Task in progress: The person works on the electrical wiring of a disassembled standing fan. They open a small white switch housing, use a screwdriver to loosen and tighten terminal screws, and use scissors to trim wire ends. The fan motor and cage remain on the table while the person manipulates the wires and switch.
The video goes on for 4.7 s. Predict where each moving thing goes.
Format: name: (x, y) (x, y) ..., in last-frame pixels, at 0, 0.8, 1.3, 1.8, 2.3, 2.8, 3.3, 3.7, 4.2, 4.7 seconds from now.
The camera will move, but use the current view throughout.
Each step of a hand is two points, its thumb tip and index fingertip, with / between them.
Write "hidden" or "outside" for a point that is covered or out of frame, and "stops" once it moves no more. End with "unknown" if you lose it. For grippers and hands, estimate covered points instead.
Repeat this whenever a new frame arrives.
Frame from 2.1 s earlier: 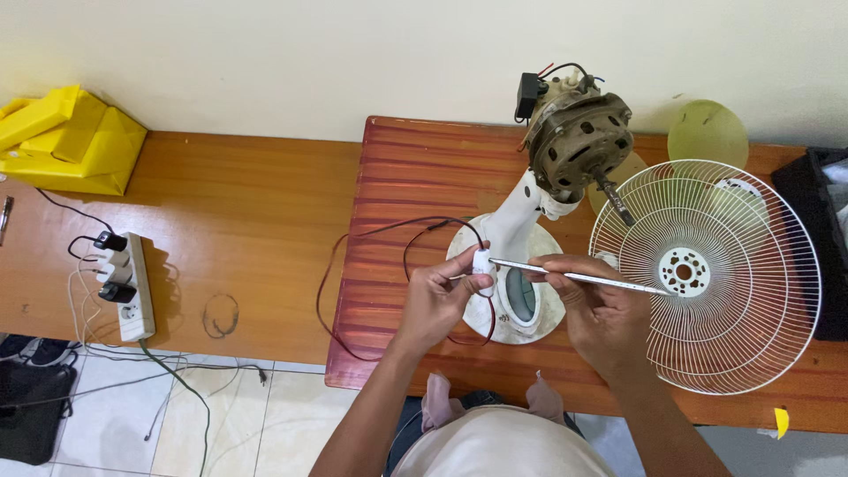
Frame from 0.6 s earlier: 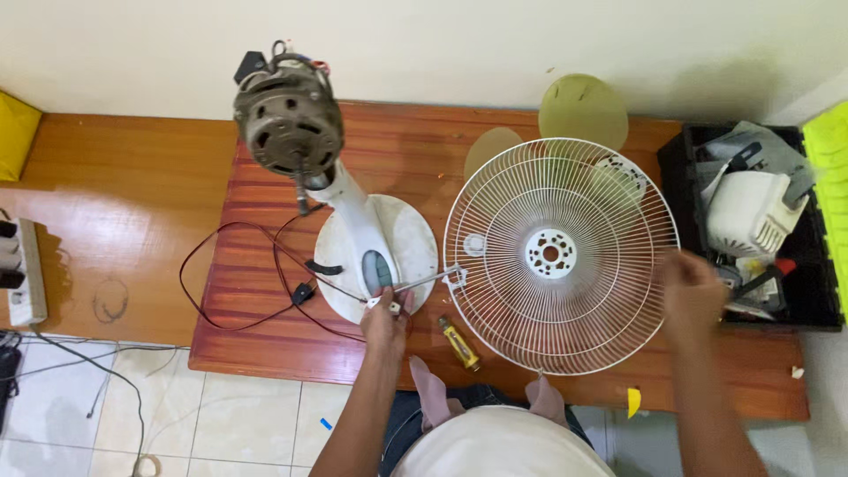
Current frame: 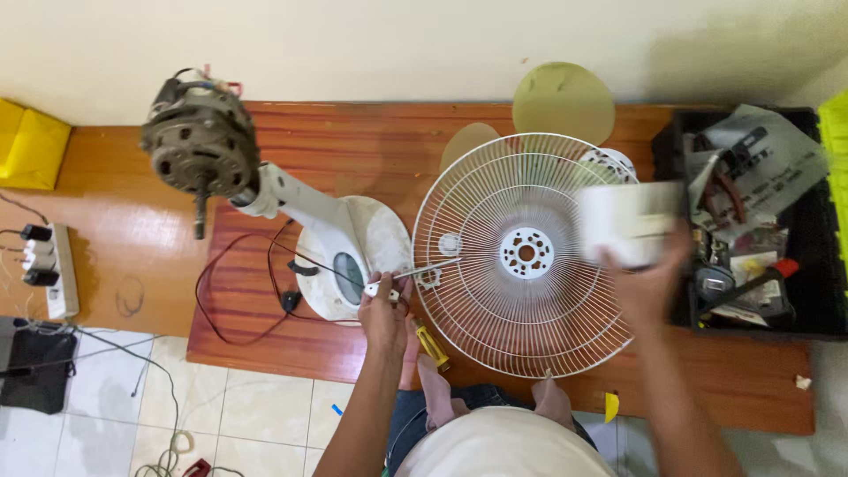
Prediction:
white inline switch housing: (382, 291) (405, 279) (407, 284) (396, 283) stops
white plastic motor cover: (629, 223) (479, 260) stops
black toolbox with yellow lid: (758, 223) (758, 223) (694, 170) (693, 179) (678, 186) stops
translucent printed plastic bag: (762, 159) (762, 159) (762, 159) (762, 159) (762, 159) (691, 124) (688, 133) stops
red-handled pliers: (722, 189) (722, 189) (722, 189) (722, 189) (637, 134) hidden hidden hidden hidden hidden
black and red brush: (753, 285) (753, 285) (753, 285) (753, 285) (753, 285) (753, 285) (753, 285) (753, 285) (665, 251) (711, 114)
gray tape measure: (713, 285) (713, 285) (713, 285) (713, 285) (713, 285) (713, 285) (713, 285) (650, 200) hidden hidden
red and black power cord with plug: (219, 258) (246, 332) (243, 335) (247, 321) stops
left hand: (386, 280)/(381, 274) (414, 265)/(411, 260) (416, 270)/(414, 267) (404, 270)/(403, 268) stops
right hand: (600, 250)/(675, 219) (686, 196)/(688, 189) (616, 215)/(630, 210) (597, 225)/(613, 206) (616, 199)/(621, 161) (707, 173)/(711, 168) (666, 190)/(678, 183) (631, 212)/(648, 198) (690, 263)/(666, 219) (704, 199)/(706, 178)

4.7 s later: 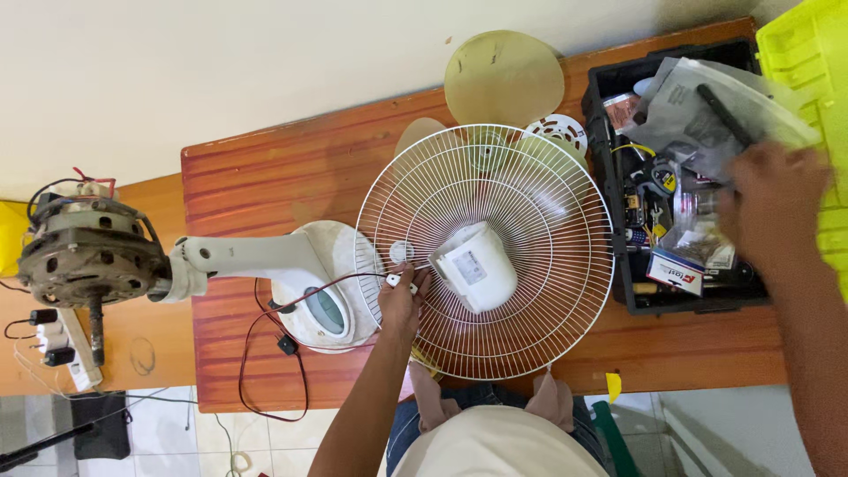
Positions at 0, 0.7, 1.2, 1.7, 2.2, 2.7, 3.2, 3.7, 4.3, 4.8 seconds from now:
white inline switch housing: (401, 284) (402, 299) (386, 317) (378, 309) (388, 298) (396, 313) (308, 388) (296, 391) (310, 395) (407, 313)
black and red brush: (729, 122) (652, 194) stops
small printed plastic packet: (676, 270) (719, 255) (684, 308) stops
screwdriver with red-white striped handle: hidden (651, 233) (758, 219) (686, 228) (646, 243) (479, 298) (334, 377) (310, 375) (345, 377) (450, 357)
red and black power cord with plug: (250, 325) (246, 337) (237, 374) (228, 377) (234, 375) (218, 376) (171, 433) (160, 435) (168, 440) (247, 381)
left hand: (409, 269)/(408, 266) (392, 274)/(401, 273) (383, 310)/(397, 294) (372, 307)/(379, 285) (395, 303)/(386, 277) (399, 324)/(399, 295) (298, 377)/(310, 355) (261, 362)/(276, 346) (291, 359)/(329, 357) (391, 311)/(404, 304)
right hand: (732, 203)/(734, 179) (644, 248)/(648, 227) (730, 214)/(728, 204) (664, 232)/(668, 220) (633, 238)/(643, 229) (481, 301)/(482, 288) (363, 378)/(359, 354) (353, 393)/(356, 372) (372, 407)/(378, 363) (447, 388)/(449, 360)

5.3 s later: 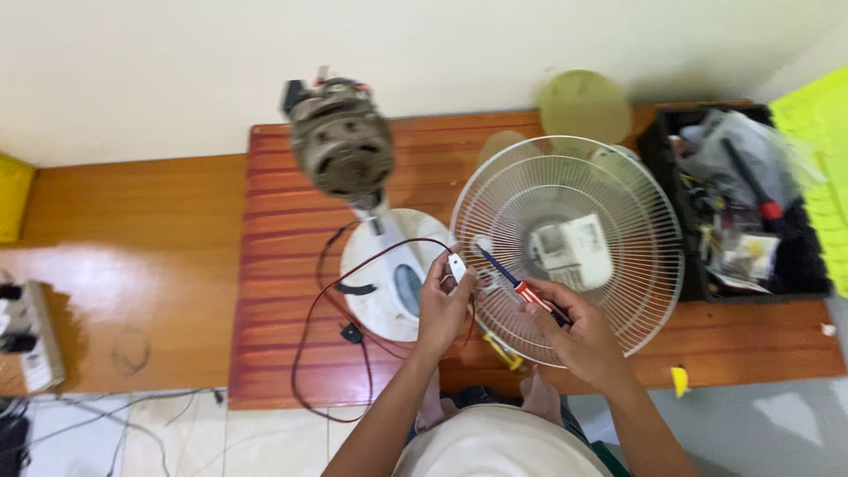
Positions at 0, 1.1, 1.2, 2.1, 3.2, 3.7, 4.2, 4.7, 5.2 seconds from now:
white inline switch housing: (457, 268) (317, 271) (328, 269) (392, 261) (360, 226) (339, 232) (352, 233) (352, 227) (359, 244)
white fan stand with motor: (380, 228) (380, 228) (380, 228) (383, 212) (329, 155) stops
screwdriver with red-white striped handle: (523, 289) (372, 285) (385, 286) (471, 253) (427, 234) (391, 238) (407, 237) (417, 256) (426, 267)
red and black power cord with plug: (310, 311) (208, 345) (202, 354) (248, 324) (250, 249) (203, 286) (210, 290) (202, 306) (218, 291)
left hand: (471, 276)/(462, 252) (318, 287)/(321, 241) (334, 289)/(333, 243) (409, 256)/(369, 242) (359, 239)/(357, 201) (344, 246)/(330, 197) (358, 248)/(345, 203) (347, 245)/(351, 201) (354, 259)/(360, 215)
right hand: (531, 311)/(524, 284) (391, 308)/(373, 285) (405, 307)/(388, 285) (476, 264)/(474, 248) (444, 255)/(446, 229) (416, 254)/(399, 236) (444, 256)/(412, 230) (416, 272)/(410, 252) (418, 251)/(420, 278)

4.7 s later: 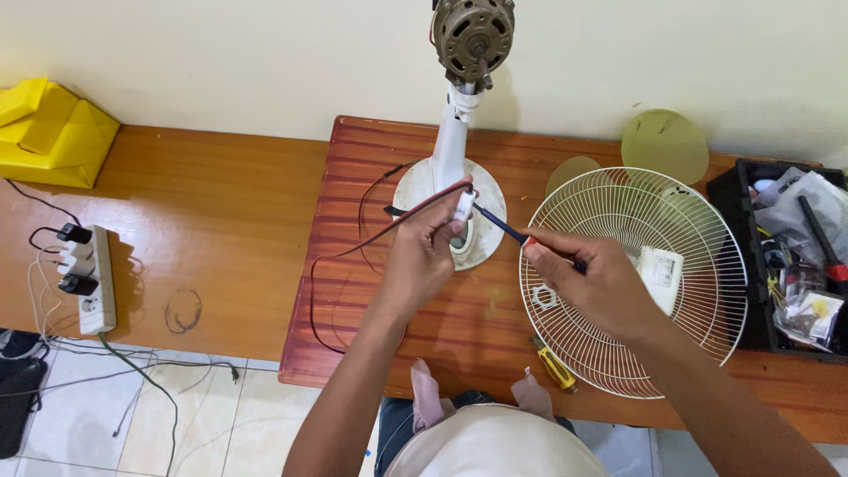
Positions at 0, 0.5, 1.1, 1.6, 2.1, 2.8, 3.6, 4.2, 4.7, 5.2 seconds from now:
white inline switch housing: (464, 208) (464, 226) (456, 230) (458, 236) (453, 236) (454, 234) (461, 236) (460, 259) (438, 267) (411, 236)
screwdriver with red-white striped handle: (529, 242) (532, 255) (526, 247) (532, 234) (526, 237) (526, 240) (529, 247) (497, 252) (480, 278) (495, 263)
red and black power cord with plug: (315, 261) (327, 250) (319, 254) (333, 243) (334, 242) (340, 241) (344, 242) (345, 245) (313, 250) (298, 247)
left hand: (453, 225)/(470, 182) (455, 239)/(472, 198) (453, 239)/(459, 201) (458, 250)/(460, 213) (455, 249)/(455, 212) (456, 245)/(454, 210) (462, 245)/(461, 212) (456, 273)/(463, 236) (439, 273)/(437, 245) (410, 244)/(407, 213)
right hand: (530, 256)/(517, 238) (529, 238)/(521, 265) (549, 237)/(544, 223) (553, 234)/(575, 184) (537, 242)/(554, 187) (542, 231)/(553, 196) (526, 260)/(522, 240) (477, 260)/(477, 265) (467, 283)/(476, 292) (506, 281)/(502, 265)

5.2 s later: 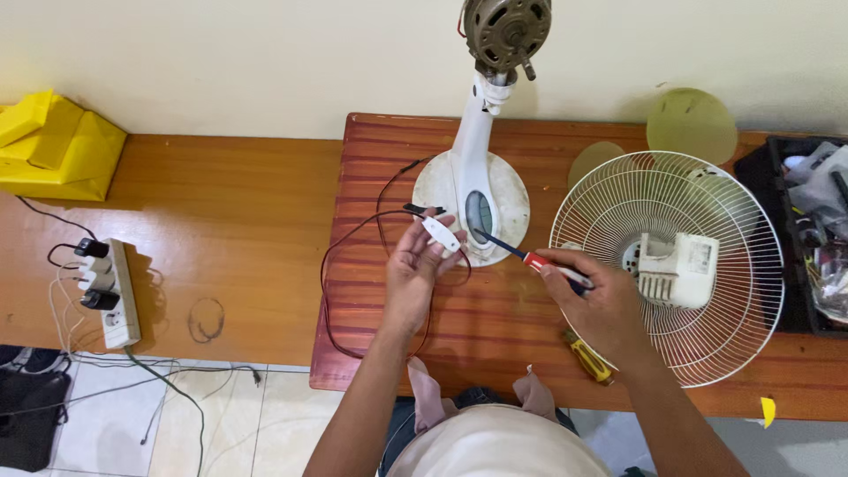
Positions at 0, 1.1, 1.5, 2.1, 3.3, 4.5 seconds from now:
white inline switch housing: (441, 235) (455, 230) (462, 233) (467, 240) (462, 244) (459, 246)
screwdriver with red-white striped handle: (533, 260) (517, 264) (521, 273) (533, 268) (532, 257) (528, 258)
red and black power cord with plug: (327, 252) (334, 267) (340, 261) (345, 257) stops
left hand: (441, 244)/(435, 211) (454, 246)/(450, 208) (459, 248)/(460, 213) (468, 248)/(464, 220) (464, 250)/(459, 228) (462, 254)/(457, 231)
right hand: (545, 278)/(539, 262) (523, 269)/(521, 244) (532, 285)/(523, 243) (543, 254)/(542, 224) (547, 255)/(551, 211) (545, 254)/(546, 217)

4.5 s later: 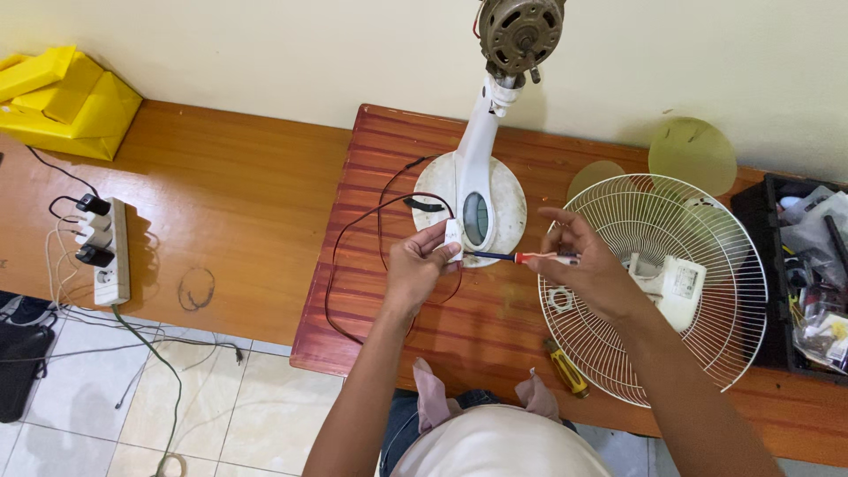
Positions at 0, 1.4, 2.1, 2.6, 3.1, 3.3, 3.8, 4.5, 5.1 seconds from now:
white inline switch housing: (453, 238) (464, 241) (452, 263) (464, 256) (459, 259) (462, 249) (460, 238) (459, 239) (451, 236)
white oval switch cover: hidden hidden hidden hidden hidden hidden (472, 231) (487, 222) (481, 287)
screwdriver with red-white striped handle: (519, 257) (503, 247) (509, 276) (517, 267) (523, 266) (502, 266) (502, 248) (515, 250) (498, 290)
red and black power cord with plug: (341, 235) (339, 235) (319, 241) (331, 240) (329, 237) (324, 240) (337, 238) (343, 236) (318, 238)
left hand: (455, 246)/(453, 224) (465, 247)/(462, 227) (453, 270)/(451, 250) (464, 265)/(458, 245) (464, 268)/(455, 249) (462, 261)/(451, 241) (453, 238)/(455, 221) (451, 247)/(456, 216) (445, 246)/(442, 219)
right hand: (536, 254)/(541, 219) (481, 252)/(484, 264) (495, 280)/(500, 286) (500, 271)/(505, 277) (501, 266)/(503, 269) (485, 268)/(477, 258) (484, 252)/(476, 247) (505, 240)/(490, 252) (482, 298)/(496, 308)

